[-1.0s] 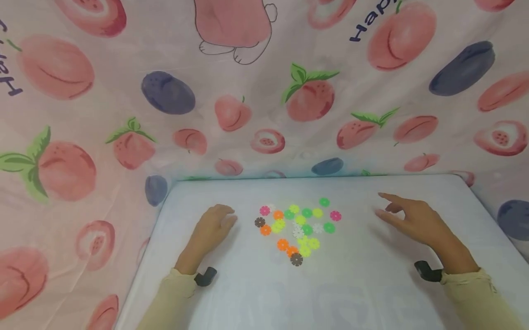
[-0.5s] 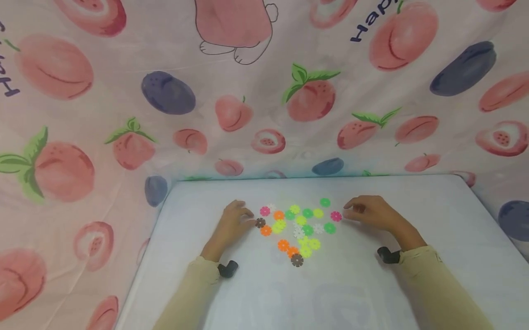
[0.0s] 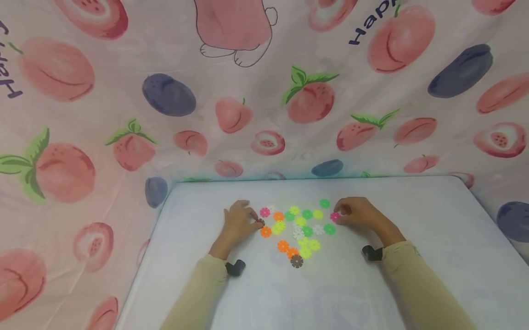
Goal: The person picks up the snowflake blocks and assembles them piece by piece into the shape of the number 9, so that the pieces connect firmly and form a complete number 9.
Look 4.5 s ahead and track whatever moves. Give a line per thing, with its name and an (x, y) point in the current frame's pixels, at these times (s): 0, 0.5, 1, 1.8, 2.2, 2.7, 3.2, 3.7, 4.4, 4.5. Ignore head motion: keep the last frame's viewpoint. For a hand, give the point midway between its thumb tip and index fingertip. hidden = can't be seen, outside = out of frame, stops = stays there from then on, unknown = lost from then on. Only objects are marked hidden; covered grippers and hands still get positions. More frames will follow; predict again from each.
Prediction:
brown snowflake block: (260, 224) (260, 224) (262, 225) (289, 237) (294, 238) (299, 239) stops
pink snowflake block: (335, 216) (336, 216) (334, 217) (317, 229) (314, 230) (309, 233) (309, 234) (307, 234) (306, 239) (306, 239)
left hand: (261, 223) (261, 223) (262, 225) (289, 236) (294, 232) (299, 233) stops
right hand: (336, 216) (338, 216) (335, 217) (320, 230) (317, 231) (314, 235) (313, 235) (311, 234) (310, 241) (310, 241)

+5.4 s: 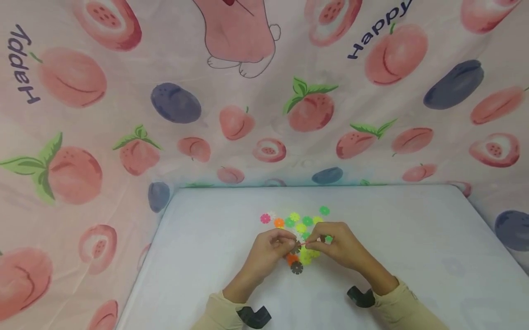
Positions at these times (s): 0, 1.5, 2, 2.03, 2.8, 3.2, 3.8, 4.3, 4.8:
green snowflake block: (329, 238) (329, 234) (327, 235) (326, 235) (314, 242) (311, 243) stops
right hand: (307, 246) (331, 235) (329, 233) (328, 233) (317, 241) (314, 244) stops

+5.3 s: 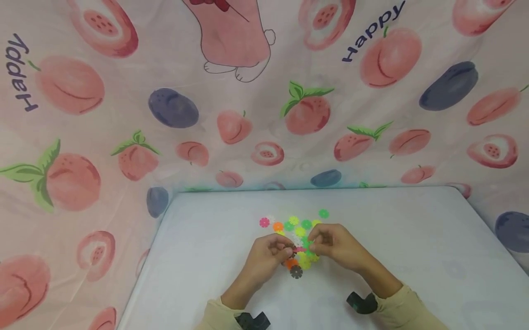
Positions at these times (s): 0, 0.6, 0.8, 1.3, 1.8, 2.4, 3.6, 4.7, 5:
brown snowflake block: (293, 254) (290, 254) (292, 256) (293, 261) (289, 263) (282, 262) stops
pink snowflake block: (300, 249) (296, 250) (296, 250) (294, 252) (290, 252) hidden (286, 257) stops
green snowflake block: (307, 245) (305, 244) (305, 243) (300, 241) (291, 240) (288, 242) (291, 247) stops
white snowflake block: (317, 239) (317, 239) (317, 239) (317, 239) (317, 239) (318, 240) (308, 239) (303, 244) (302, 245)
right hand: (310, 246) (310, 242) (313, 240) (319, 235) (319, 238) (321, 241) (314, 242) (307, 246) (307, 248)

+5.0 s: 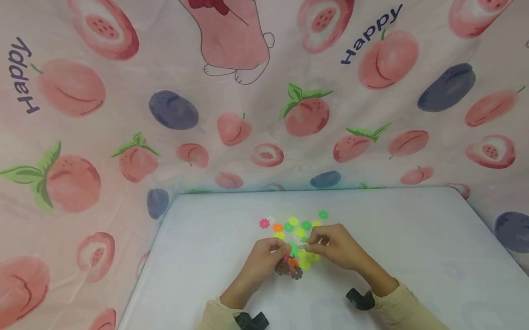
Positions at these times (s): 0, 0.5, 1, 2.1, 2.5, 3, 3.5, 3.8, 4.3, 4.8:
yellow snowflake block: (314, 258) (314, 258) (314, 258) (314, 258) (314, 257) (313, 254) (312, 249) (311, 244) stops
right hand: (307, 249) (307, 251) (308, 247) (315, 252) (316, 256) (317, 252) (314, 245) (311, 241) stops

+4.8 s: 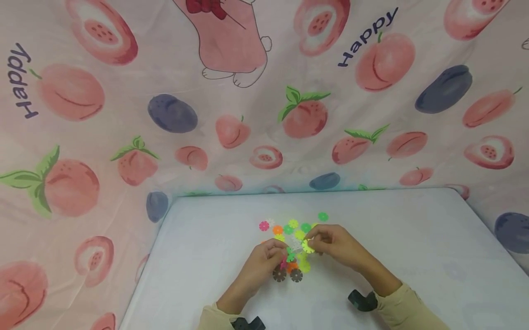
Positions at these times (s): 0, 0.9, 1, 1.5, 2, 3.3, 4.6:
brown snowflake block: (279, 274) (279, 272) (279, 272) (278, 273) (284, 277) (294, 284) (295, 284)
pink snowflake block: (283, 265) (284, 264) (284, 264) (283, 264) (287, 267) (292, 274) (290, 275)
green snowflake block: (291, 256) (291, 256) (290, 256) (290, 256) (292, 258) (290, 266) (287, 269)
white snowflake block: (298, 249) (297, 249) (297, 249) (296, 249) (297, 252) (292, 255) (288, 258)
yellow snowflake block: (308, 247) (306, 248) (306, 248) (304, 248) (303, 245) (296, 244) (288, 246)

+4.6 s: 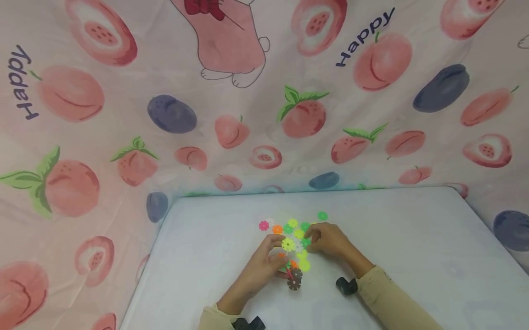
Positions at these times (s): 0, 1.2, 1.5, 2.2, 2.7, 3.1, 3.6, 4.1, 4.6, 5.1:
brown snowflake block: (294, 283) (293, 284) (295, 285) (292, 288) (290, 289) (284, 290) (279, 290) (279, 290) (279, 291) (284, 293)
pink snowflake block: (290, 274) (288, 275) (288, 276) (286, 277) (285, 278) (281, 279) (277, 279) (278, 279) (278, 279) (282, 281)
green snowflake block: (306, 243) (306, 243) (303, 244) (299, 244) stops
right hand: (308, 243) (309, 243) (308, 243) (303, 244) (301, 246) (300, 249) stops

